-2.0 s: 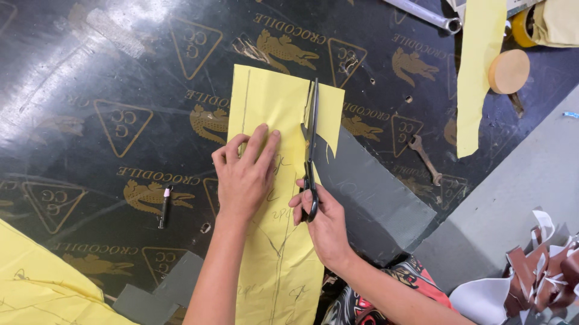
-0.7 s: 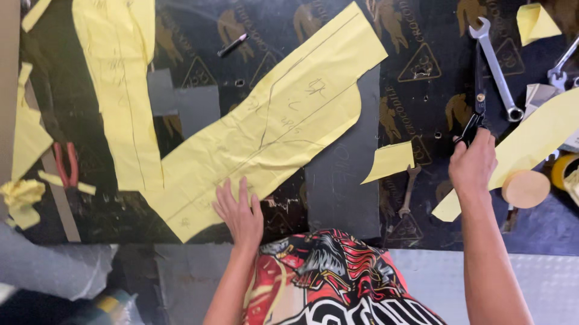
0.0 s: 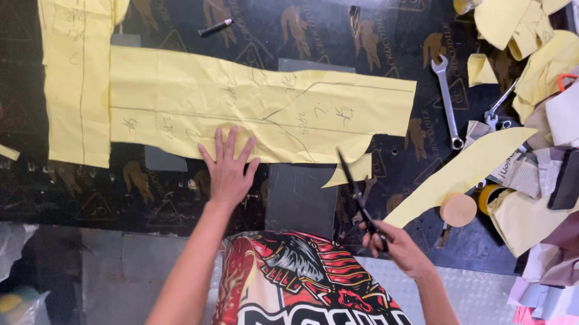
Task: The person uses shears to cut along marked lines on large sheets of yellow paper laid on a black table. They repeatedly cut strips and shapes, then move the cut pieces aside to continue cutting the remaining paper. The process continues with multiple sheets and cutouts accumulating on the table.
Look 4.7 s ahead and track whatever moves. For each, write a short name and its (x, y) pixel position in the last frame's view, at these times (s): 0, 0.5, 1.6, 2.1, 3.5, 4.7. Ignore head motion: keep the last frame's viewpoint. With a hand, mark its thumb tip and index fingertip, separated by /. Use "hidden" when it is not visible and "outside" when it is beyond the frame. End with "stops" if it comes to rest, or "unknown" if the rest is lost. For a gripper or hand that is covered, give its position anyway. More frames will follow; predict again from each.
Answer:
black-handled shears: (358, 197) (340, 216) (335, 199) (335, 196) (334, 169) (321, 149)
left hand: (263, 161)/(258, 137) (293, 157)/(278, 130) (289, 153)/(276, 130) (289, 152)/(276, 129) (287, 153)/(275, 128) (283, 152)/(268, 128)
right hand: (373, 236)/(362, 227) (359, 247)/(347, 242) (349, 227)/(340, 219) (348, 224)/(339, 217) (353, 193)/(344, 188) (339, 167)/(333, 165)

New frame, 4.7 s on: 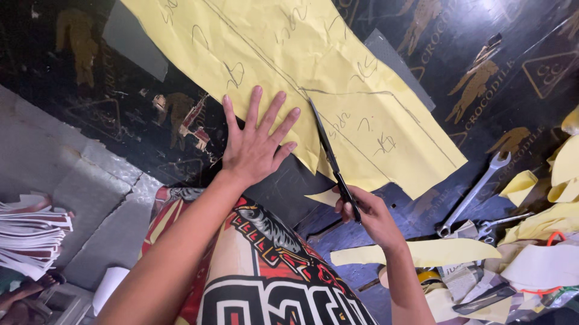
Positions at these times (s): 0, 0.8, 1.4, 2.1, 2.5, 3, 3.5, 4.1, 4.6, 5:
black-handled shears: (336, 168) (344, 143) (340, 134) (322, 112) (313, 107) (302, 92) (286, 75) (289, 75) (268, 60) (259, 47)
left hand: (294, 144)/(299, 107) (293, 145)/(298, 108) (292, 144)/(296, 107) (292, 146)/(292, 107) (291, 148)/(292, 109) (290, 146)/(292, 109) (294, 152)/(292, 109) (293, 150)/(292, 108) (294, 149)/(286, 104) (291, 146)/(283, 99)
right hand: (342, 204)/(334, 191) (365, 185)/(356, 175) (361, 169)/(352, 159) (350, 152)/(339, 144) (336, 142)/(327, 133) (322, 129)/(315, 121) (304, 113)/(300, 105) (304, 112)/(302, 106) (281, 96)/(281, 92) (272, 82)/(273, 79)

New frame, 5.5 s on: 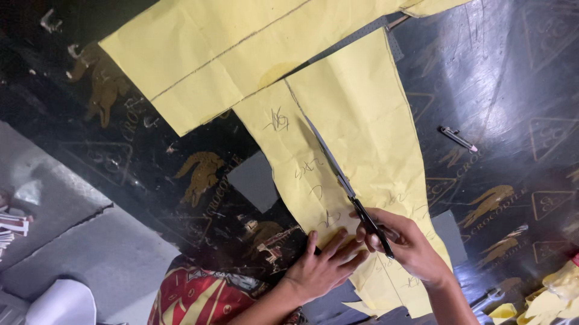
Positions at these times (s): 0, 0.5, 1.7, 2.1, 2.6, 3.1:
black-handled shears: (348, 190) (340, 176) outside outside outside outside
pointed marked yellow paper strip: hidden (310, 184) (357, 205) (331, 192) (272, 165) outside
left hand: (354, 277)/(363, 249) (351, 276)/(362, 249) (352, 275)/(380, 244) (345, 251)/(347, 239) (309, 283)/(334, 284) outside
right hand: (366, 237)/(355, 217) (360, 224)/(348, 205) outside outside outside outside

